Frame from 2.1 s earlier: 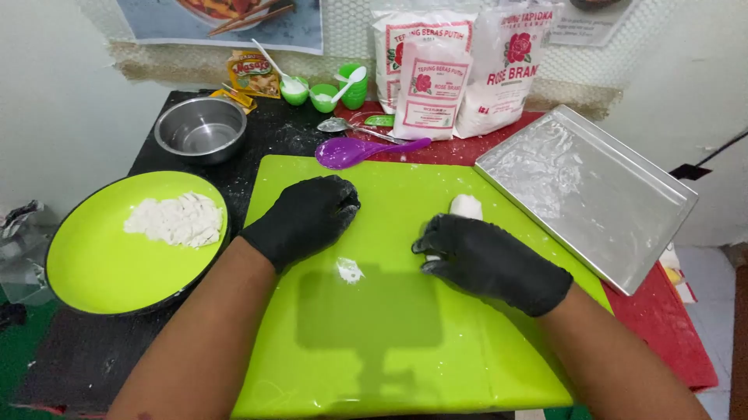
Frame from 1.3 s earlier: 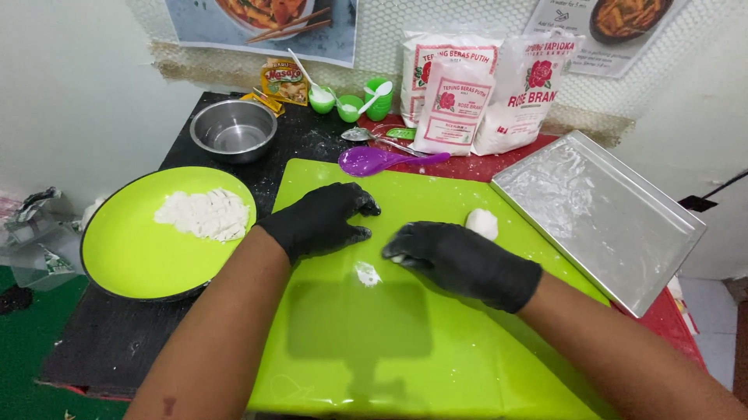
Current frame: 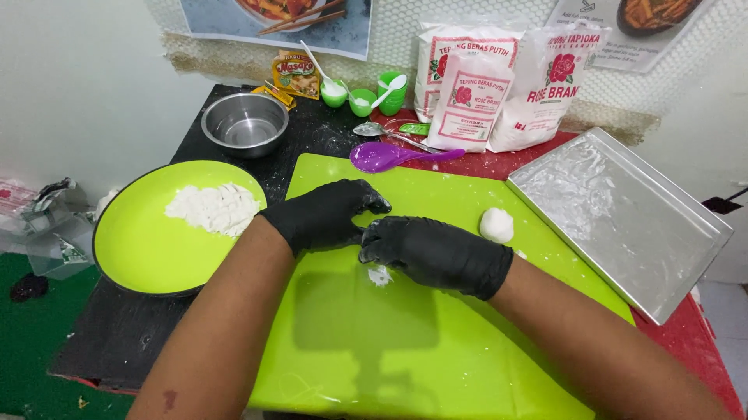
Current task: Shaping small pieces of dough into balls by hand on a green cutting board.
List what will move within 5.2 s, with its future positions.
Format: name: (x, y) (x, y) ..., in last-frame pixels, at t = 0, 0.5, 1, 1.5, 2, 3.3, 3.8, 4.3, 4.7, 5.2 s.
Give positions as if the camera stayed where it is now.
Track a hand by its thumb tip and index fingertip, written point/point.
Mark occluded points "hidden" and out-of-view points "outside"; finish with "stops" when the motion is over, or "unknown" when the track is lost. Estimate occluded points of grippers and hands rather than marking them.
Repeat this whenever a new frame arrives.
small white dough piece: hidden (394, 256) (393, 263) (391, 270) hidden (463, 257) hidden hidden hidden hidden
left hand: (378, 236)/(387, 209) (376, 238)/(383, 212) (377, 236)/(385, 211) (377, 235)/(385, 209) (376, 236)/(384, 209) (453, 254)/(459, 250) (459, 264)/(460, 259) (467, 253)/(462, 252) (452, 262)/(454, 260) (396, 226)/(395, 216)
right hand: (375, 258)/(368, 262) (388, 242)/(393, 256) (394, 261)/(394, 259) (394, 271)/(392, 268) (407, 294)/(408, 292) (458, 269)/(461, 243) (451, 271)/(449, 247) (453, 266)/(448, 233) (449, 274)/(450, 248) (451, 296)/(445, 283)

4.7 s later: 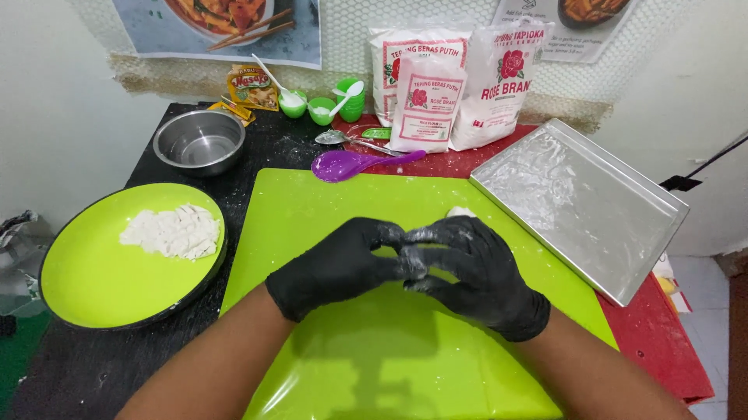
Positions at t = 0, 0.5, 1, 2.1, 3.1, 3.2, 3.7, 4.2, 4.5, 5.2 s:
small white dough piece: hidden hidden (423, 279) hidden (409, 274) (419, 289) (414, 283) (401, 278) (422, 305) (392, 258)
left hand: (413, 266)/(416, 263) (361, 234)/(360, 223) (359, 236)/(363, 222) (356, 244)/(365, 221) (353, 244)/(364, 221) (355, 244)/(364, 220) (355, 243)/(365, 222) (352, 243)/(363, 220) stops
right hand: (409, 279)/(407, 253) (415, 300)/(409, 288) (424, 287)/(414, 276) (410, 342)/(404, 258) (402, 326)/(398, 246) (423, 357)/(414, 270) (407, 335)/(398, 249) (400, 332)/(389, 254) (447, 396)/(427, 300) (385, 301)/(377, 229)

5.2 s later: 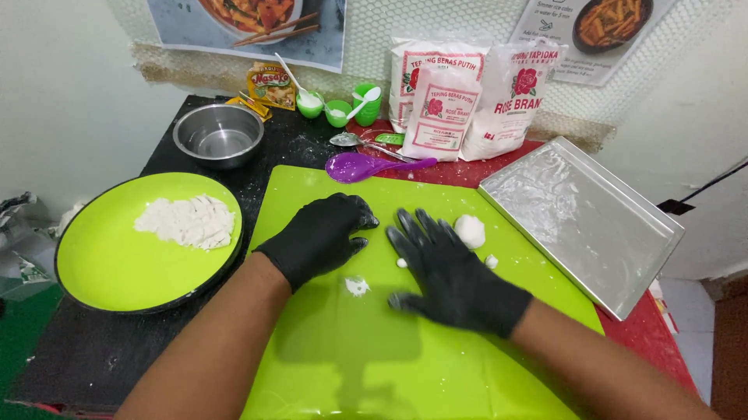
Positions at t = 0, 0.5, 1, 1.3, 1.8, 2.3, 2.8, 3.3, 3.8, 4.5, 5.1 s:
small white dough piece: (403, 262) (420, 299) (394, 255) (424, 286) (400, 261) (404, 275) (411, 281) (418, 287) (426, 294) (480, 220) (502, 181)
right hand: (394, 304)/(390, 233) (436, 384)/(423, 296) (379, 285)/(377, 218) (429, 378)/(418, 293) (390, 291)/(388, 226) (412, 334)/(402, 260) (409, 358)/(402, 274) (387, 318)/(381, 243) (451, 308)/(435, 284) (484, 221)/(483, 206) (503, 183)/(503, 169)

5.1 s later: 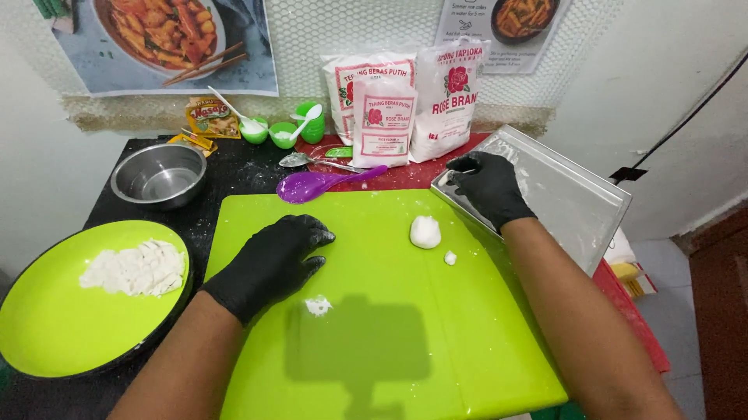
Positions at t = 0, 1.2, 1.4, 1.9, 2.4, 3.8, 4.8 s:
small white dough piece: (451, 176) (445, 184) (444, 184) (442, 183) (442, 184) (396, 273) (369, 254)
left hand: (322, 257)/(329, 239) (322, 258)/(328, 238) (322, 257)/(330, 239) (322, 259)/(329, 238) (321, 258)/(329, 238) (323, 258)/(329, 239) (363, 258)/(374, 248)
right hand: (452, 178)/(450, 164) (452, 179)/(453, 170) (450, 188)/(451, 179) (446, 191)/(447, 181) (448, 187)/(448, 179) (393, 278)/(391, 276) (372, 260)/(365, 240)

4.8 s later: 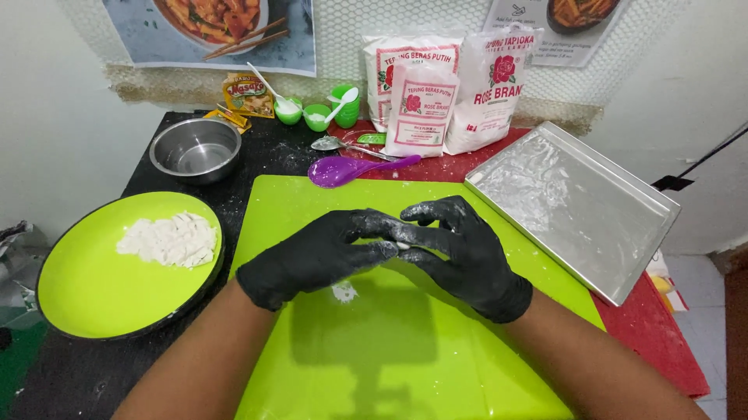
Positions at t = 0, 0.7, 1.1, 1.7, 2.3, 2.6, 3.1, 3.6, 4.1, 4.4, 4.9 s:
small white dough piece: (402, 245) (412, 237) hidden hidden hidden hidden hidden (376, 282) (377, 272) hidden hidden
left hand: (396, 248)/(407, 239) (412, 237)/(417, 234) (405, 237)/(411, 240) (400, 242)/(399, 235) (338, 241)/(336, 227) stops
right hand: (404, 251)/(399, 230) (407, 246)/(402, 222) (398, 256)/(396, 223) (396, 244)/(391, 228) (374, 247)/(366, 239) (374, 263)/(345, 255) (366, 297)/(360, 298) (373, 284)/(367, 280) (376, 273)/(376, 269) (378, 288)/(374, 286) (417, 303)/(415, 298)

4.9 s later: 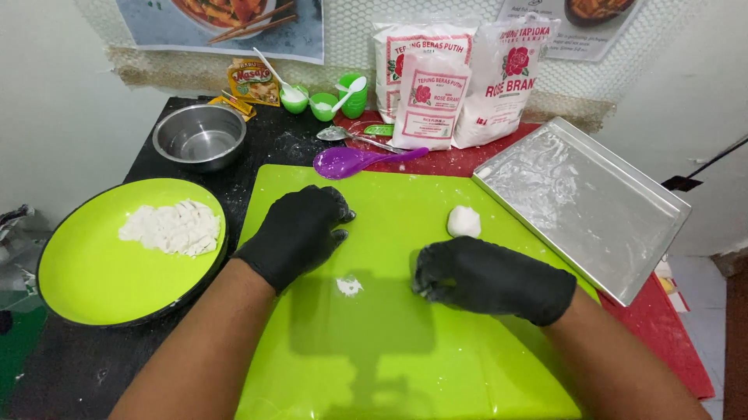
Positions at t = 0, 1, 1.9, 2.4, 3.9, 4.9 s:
right hand: (423, 298)/(421, 293) (406, 278)/(406, 276) (410, 272)/(397, 269) (402, 270)/(388, 262) (403, 259)/(395, 261) (405, 269)/(393, 262)

